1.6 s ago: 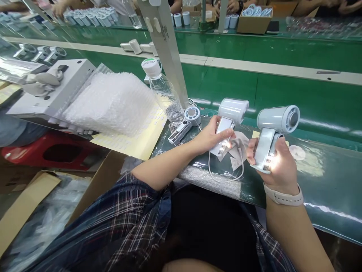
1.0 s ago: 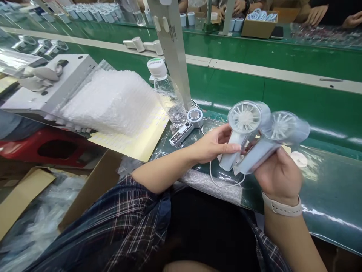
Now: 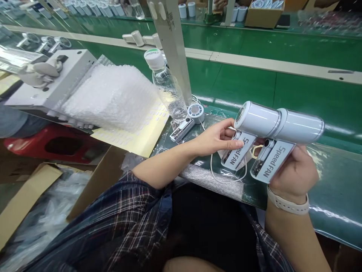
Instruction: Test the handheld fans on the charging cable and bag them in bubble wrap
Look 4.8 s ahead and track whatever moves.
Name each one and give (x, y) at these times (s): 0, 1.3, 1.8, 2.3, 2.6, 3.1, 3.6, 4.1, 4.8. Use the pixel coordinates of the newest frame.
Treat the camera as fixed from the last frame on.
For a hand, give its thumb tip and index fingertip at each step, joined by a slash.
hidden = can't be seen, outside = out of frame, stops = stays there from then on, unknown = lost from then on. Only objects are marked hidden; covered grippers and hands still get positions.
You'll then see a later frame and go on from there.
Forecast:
light blue handheld fan: (248, 134) (100, 95) (180, 146) (243, 177) (243, 156) (239, 171) (232, 172) (230, 175) (254, 188)
bubble wrap bag: hidden hidden hidden hidden hidden hidden hidden (114, 92) (177, 148)
small white sticker: hidden hidden hidden hidden hidden (179, 136) (216, 143) (226, 161) (251, 175)
left hand: (245, 147)/(244, 131) (162, 133)/(177, 99) (176, 148)/(199, 140) (226, 203)/(236, 152) (166, 122)/(170, 123) (179, 137)/(177, 136) (217, 143)/(208, 146) (122, 118)/(126, 116) (208, 154)/(212, 150)

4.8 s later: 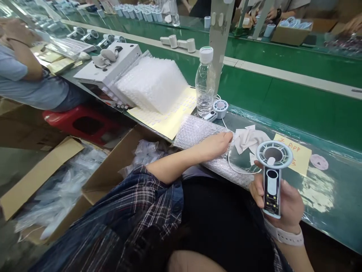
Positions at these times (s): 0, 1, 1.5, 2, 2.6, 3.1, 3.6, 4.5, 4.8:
light blue handheld fan: (273, 172) (230, 146) (246, 144) (124, 150) hidden hidden hidden hidden hidden
light blue handheld fan: (217, 110) (217, 110) (217, 110) (217, 110) (223, 120) (258, 123) (263, 113) (256, 104) (248, 104)
light blue handheld fan: (224, 72) (224, 72) (224, 72) (224, 72) (228, 77) (236, 85) (255, 105) (240, 104) (229, 101)
white charging cable: (229, 160) (229, 160) (229, 160) (229, 160) (229, 160) (229, 160) (236, 167) (218, 167) (219, 168)
bubble wrap bag: (198, 136) (200, 139) (247, 117) (122, 142) hidden hidden hidden hidden hidden
left hand: (225, 145)/(229, 143) (219, 129)/(220, 119) (233, 156)/(253, 150) (140, 102)/(141, 97) (213, 132)/(212, 123) (272, 129)/(266, 124) (258, 115)/(257, 121) (229, 102)/(243, 120) (216, 93)/(238, 117)
right hand: (280, 176)/(255, 164) (231, 156)/(233, 143) (254, 150)/(235, 156) (246, 112)/(244, 109) (225, 93)/(226, 89) unknown

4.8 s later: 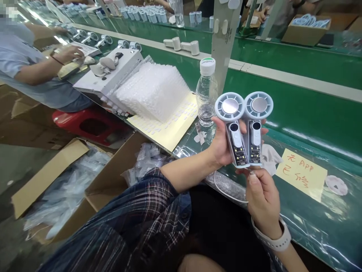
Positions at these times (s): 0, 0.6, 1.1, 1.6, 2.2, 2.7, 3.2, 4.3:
light blue handheld fan: (256, 125) (265, 127) (334, 174) (325, 176) (325, 178) (310, 175) (315, 175) (318, 188)
light blue handheld fan: (234, 125) (239, 134) (290, 143) (295, 151) (295, 154) (285, 153) (287, 155) (300, 163)
white charging cable: (221, 190) (228, 192) (234, 132) stops
left hand: (219, 113)/(244, 136) (221, 121)/(250, 138) (276, 152)/(274, 150) (279, 175)/(272, 151) (280, 171)/(270, 153) (280, 166)/(273, 149) (283, 171)/(270, 148) (277, 164)/(267, 155)
right hand: (252, 173)/(246, 177) (263, 175)/(257, 182) (302, 190)/(305, 173) (294, 187)/(305, 172) (295, 186)/(304, 174) (291, 178)/(292, 167) (297, 181)/(298, 172) (333, 190)/(297, 173)

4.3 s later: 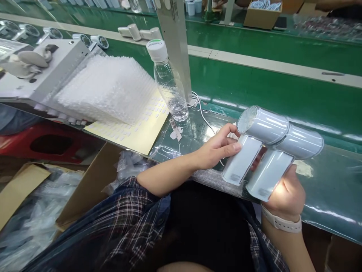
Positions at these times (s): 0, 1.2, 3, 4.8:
light blue handheld fan: (281, 160) (299, 162) hidden hidden
light blue handheld fan: (253, 141) (255, 141) (161, 127) (239, 163)
left hand: (243, 145)/(237, 139) (252, 159)/(244, 140) (198, 156)/(199, 126) (236, 184)/(236, 132)
right hand: (292, 159)/(265, 150) (313, 166)/(295, 151) unknown

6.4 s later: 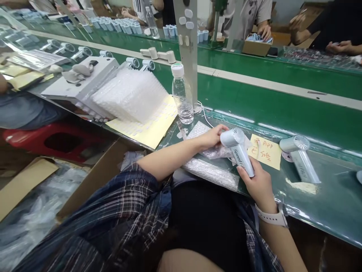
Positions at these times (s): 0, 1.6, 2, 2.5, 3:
light blue handheld fan: (299, 156) (299, 156) (274, 147) (267, 154) (234, 150)
bubble wrap bag: hidden (142, 88) (132, 90) (206, 141) (202, 142)
left hand: (226, 138)/(230, 134) (150, 116)/(151, 115) (139, 97)/(133, 103) (231, 143)/(231, 144) (224, 130)/(230, 123)
right hand: (239, 165)/(242, 158) outside (272, 163)/(275, 162) (257, 171)/(260, 168) (235, 164)/(237, 155)

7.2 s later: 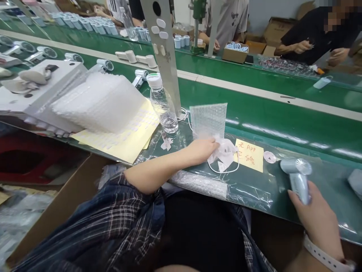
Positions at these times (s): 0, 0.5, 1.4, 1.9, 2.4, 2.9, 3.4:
light blue handheld fan: (298, 178) (226, 152) (214, 160) (225, 182) outside hidden hidden
bubble wrap bag: (208, 125) (203, 132) (199, 125) (227, 152) outside hidden hidden
left hand: (211, 147)/(216, 145) (211, 143)/(215, 139) (211, 140)/(225, 134) unknown
right hand: (290, 185)/(298, 178) (228, 166)/(232, 157) (219, 164)/(223, 160) (235, 192)/(227, 182) outside outside (255, 132)/(254, 134)

